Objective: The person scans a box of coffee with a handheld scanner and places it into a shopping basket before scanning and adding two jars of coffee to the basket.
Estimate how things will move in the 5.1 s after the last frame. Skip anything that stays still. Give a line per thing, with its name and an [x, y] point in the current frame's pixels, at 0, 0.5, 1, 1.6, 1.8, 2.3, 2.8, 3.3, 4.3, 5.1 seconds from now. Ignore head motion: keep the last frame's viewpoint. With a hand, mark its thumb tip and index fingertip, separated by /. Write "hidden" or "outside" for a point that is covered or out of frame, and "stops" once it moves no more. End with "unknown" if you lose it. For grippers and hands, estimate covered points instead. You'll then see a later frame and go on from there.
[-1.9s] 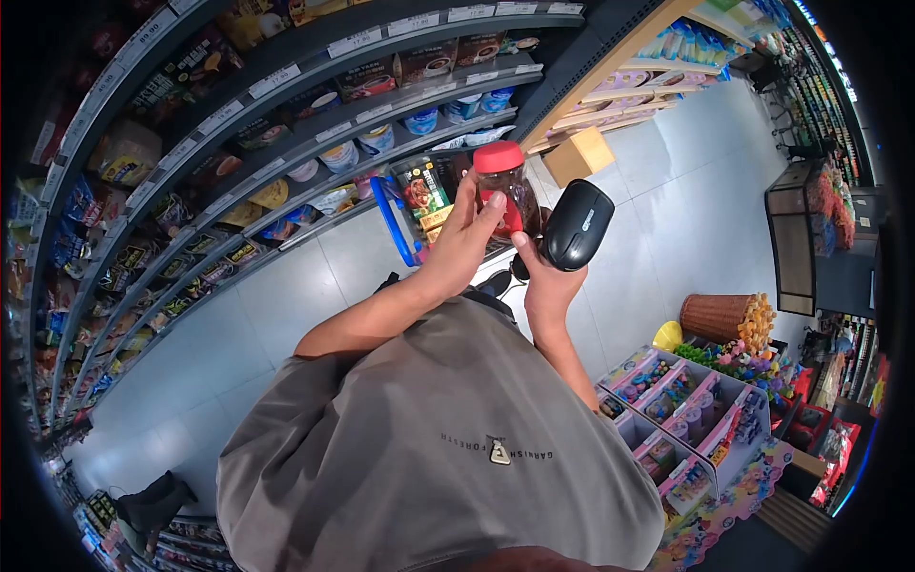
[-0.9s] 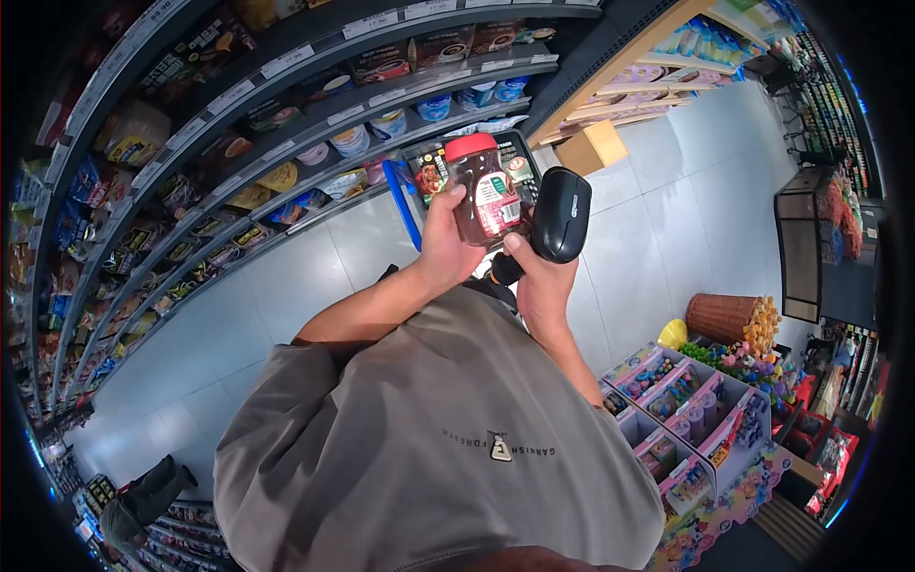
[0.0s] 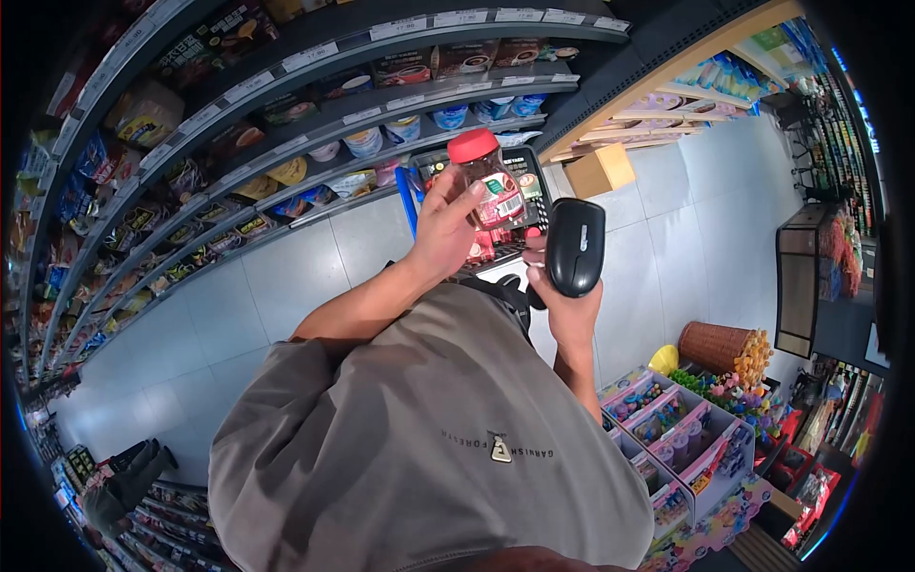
coffee jar with red lid: [486, 182] [486, 182] [492, 210] [530, 297] [551, 283] [598, 255] [563, 244] [522, 244] [510, 252] hidden
black handheld barcode scanner: [575, 247] [521, 273] [567, 272] [577, 282] [589, 276] [627, 249] [594, 242] [587, 266] [585, 283] [579, 282]
left hand: [476, 184]/[486, 156] [486, 193]/[485, 159] [493, 227]/[490, 187] [520, 301]/[544, 285] [543, 290]/[565, 279] [593, 271]/[607, 246] [570, 245]/[557, 251] [522, 232]/[518, 238] [510, 241]/[506, 247] [504, 243]/[501, 245]
right hand: [538, 267]/[549, 237] [492, 304]/[505, 290] [528, 286]/[533, 274] [553, 291]/[557, 288] [570, 288]/[570, 290] [609, 262]/[610, 264] [578, 254]/[585, 249] [575, 274]/[581, 274] [574, 289]/[579, 294] [570, 287]/[575, 290]

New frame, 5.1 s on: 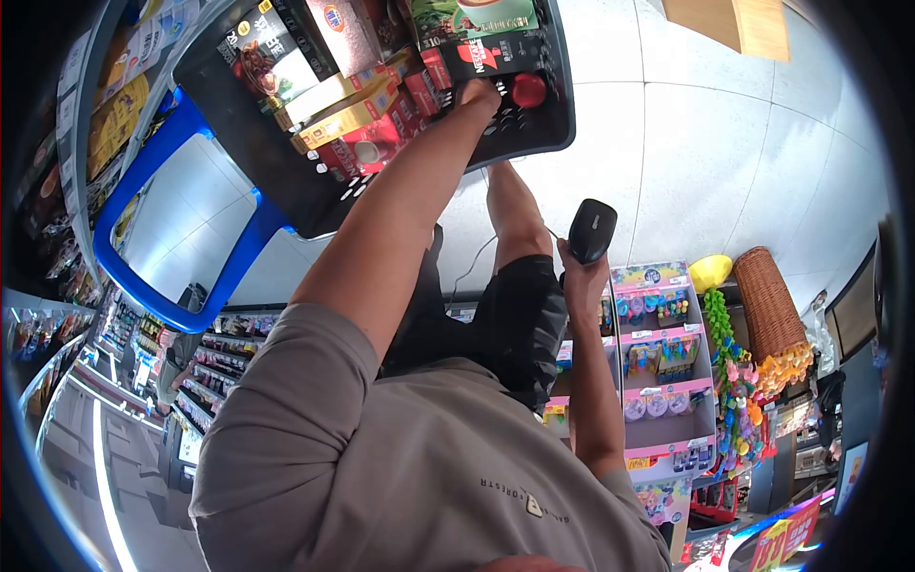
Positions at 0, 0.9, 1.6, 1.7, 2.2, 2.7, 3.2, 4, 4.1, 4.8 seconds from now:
black handheld barcode scanner: [590, 232] [592, 219] [590, 209] [591, 209] [589, 205] [585, 200] [563, 193] [496, 92] [496, 91] [426, 116]
left hand: [486, 80]/[483, 79] [481, 77]/[479, 73] [484, 86]/[483, 81] [480, 87]/[480, 83] [496, 87]/[484, 85] [497, 85]/[486, 91] [490, 126]/[475, 107] [323, 342]/[328, 336] [328, 344]/[332, 338] [351, 371]/[352, 361]
right hand: [563, 243]/[577, 241] [564, 232]/[578, 231] [565, 219]/[576, 221] [564, 222]/[578, 217] [562, 217]/[577, 213] [558, 215]/[574, 209] [540, 213]/[564, 204] [506, 115]/[522, 110] [513, 113]/[524, 109] [423, 128]/[439, 100]

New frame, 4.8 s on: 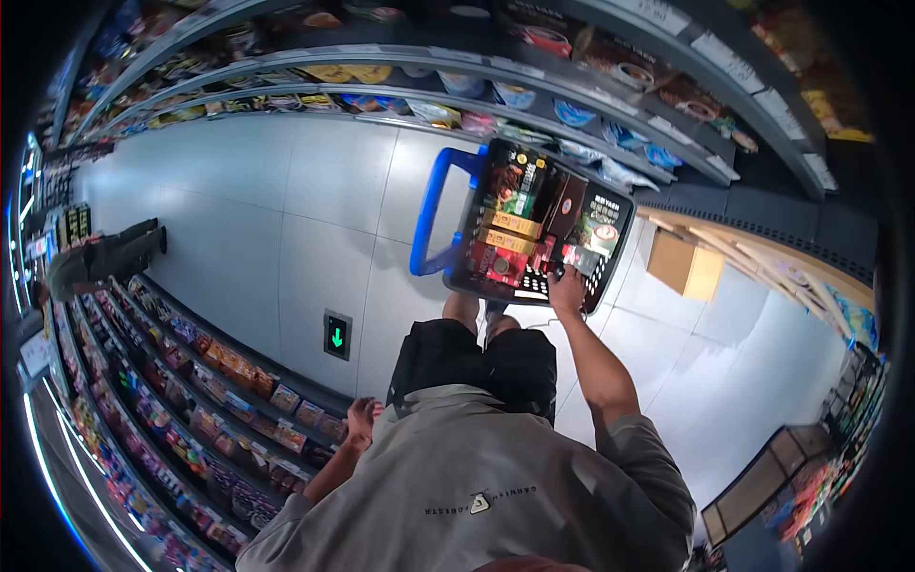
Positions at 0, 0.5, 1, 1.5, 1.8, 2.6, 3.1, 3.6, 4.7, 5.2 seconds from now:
shopping basket with blue handle: [540, 229] [540, 229] [542, 225] [532, 231] [532, 227] [520, 224] [524, 224] [513, 220] [467, 206] [431, 199]
left hand: [373, 401]/[374, 395] [402, 418]/[403, 414] [369, 387]/[373, 386] [315, 352]/[311, 354] [318, 348]/[315, 349] [274, 288]/[277, 290] [260, 232]/[261, 230] [251, 250]/[250, 251] [242, 256]/[243, 259] [229, 259]/[230, 262]
right hand: [550, 274]/[564, 267] [420, 260]/[446, 243] [427, 197]/[447, 197] [433, 189]/[451, 193] [434, 182]/[452, 186] [437, 189]/[455, 181] [440, 192]/[451, 186] [421, 181]/[439, 185] [369, 175]/[384, 179] [325, 171]/[341, 174]

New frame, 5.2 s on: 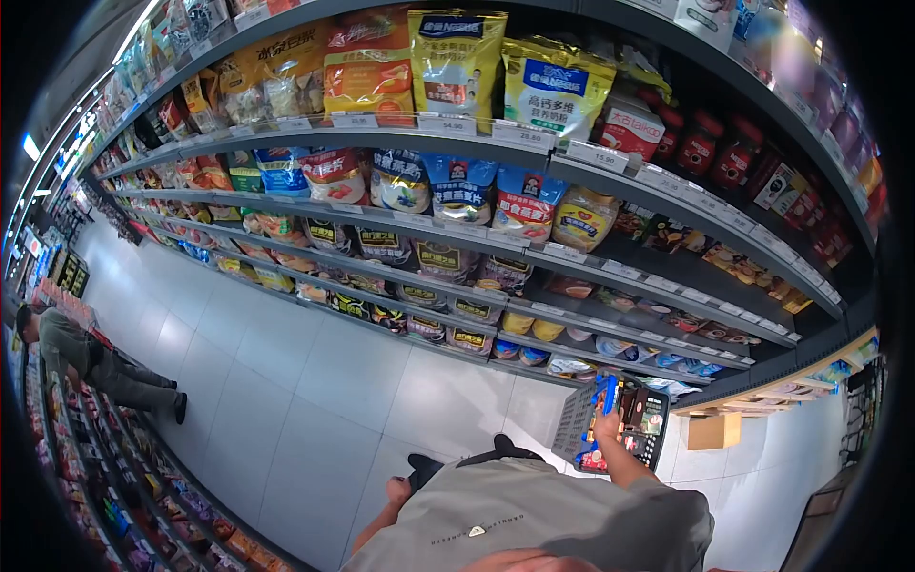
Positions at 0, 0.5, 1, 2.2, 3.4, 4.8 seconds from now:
shopping basket with blue handle: [613, 426] [586, 424] [568, 426] [551, 416] [505, 407] [437, 394]
left hand: [408, 477]/[404, 480] [383, 483]/[379, 487] [367, 490]/[364, 495] [338, 458]/[336, 460] [321, 408]/[317, 411] [263, 450]/[261, 454]
right hand: [597, 407]/[604, 410] [569, 406]/[578, 408] [547, 406]/[555, 407] [543, 404]/[568, 395] [486, 392]/[509, 393] [422, 382]/[444, 377]

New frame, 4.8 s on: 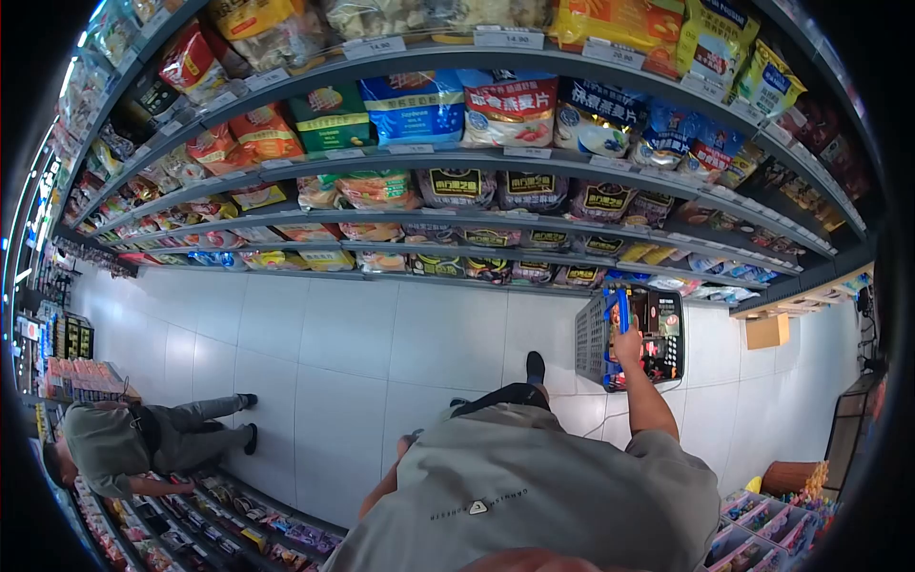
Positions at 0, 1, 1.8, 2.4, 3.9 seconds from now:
shopping basket with blue handle: [632, 337] [622, 330] [623, 328] [589, 322] [527, 329]
left hand: [428, 466]/[424, 470] [412, 377]/[407, 385] [411, 347]/[407, 346] [384, 347]/[379, 349] [71, 303]/[72, 307]
right hand: [616, 330]/[632, 319] [607, 321]/[612, 326] [603, 328]/[611, 331] [574, 328]/[579, 331] [524, 326]/[534, 328]

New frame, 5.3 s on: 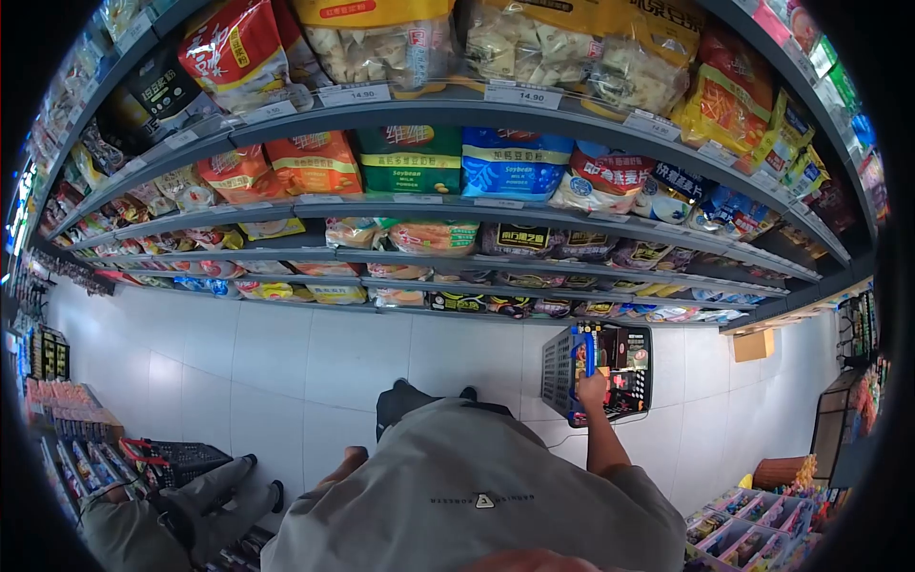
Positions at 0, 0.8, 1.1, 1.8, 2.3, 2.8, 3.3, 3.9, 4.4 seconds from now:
shopping basket with blue handle: [599, 372] [569, 374] [548, 374] [511, 374] [511, 375] [519, 378] [524, 381] [500, 382] [451, 386]
left hand: [370, 449]/[366, 450] [359, 408]/[353, 410] [344, 407]/[342, 409] [316, 400]/[312, 404] [323, 400]/[321, 405] [329, 401]/[328, 405] [320, 403]/[318, 411] [314, 412]/[311, 414] [293, 407]/[290, 411]
right hand: [581, 370]/[586, 375] [558, 377]/[560, 381] [534, 376]/[540, 381] [502, 379]/[509, 383] [501, 379]/[509, 383] [500, 376]/[508, 383] [499, 378]/[508, 379] [479, 379]/[490, 381] [437, 380]/[445, 386]

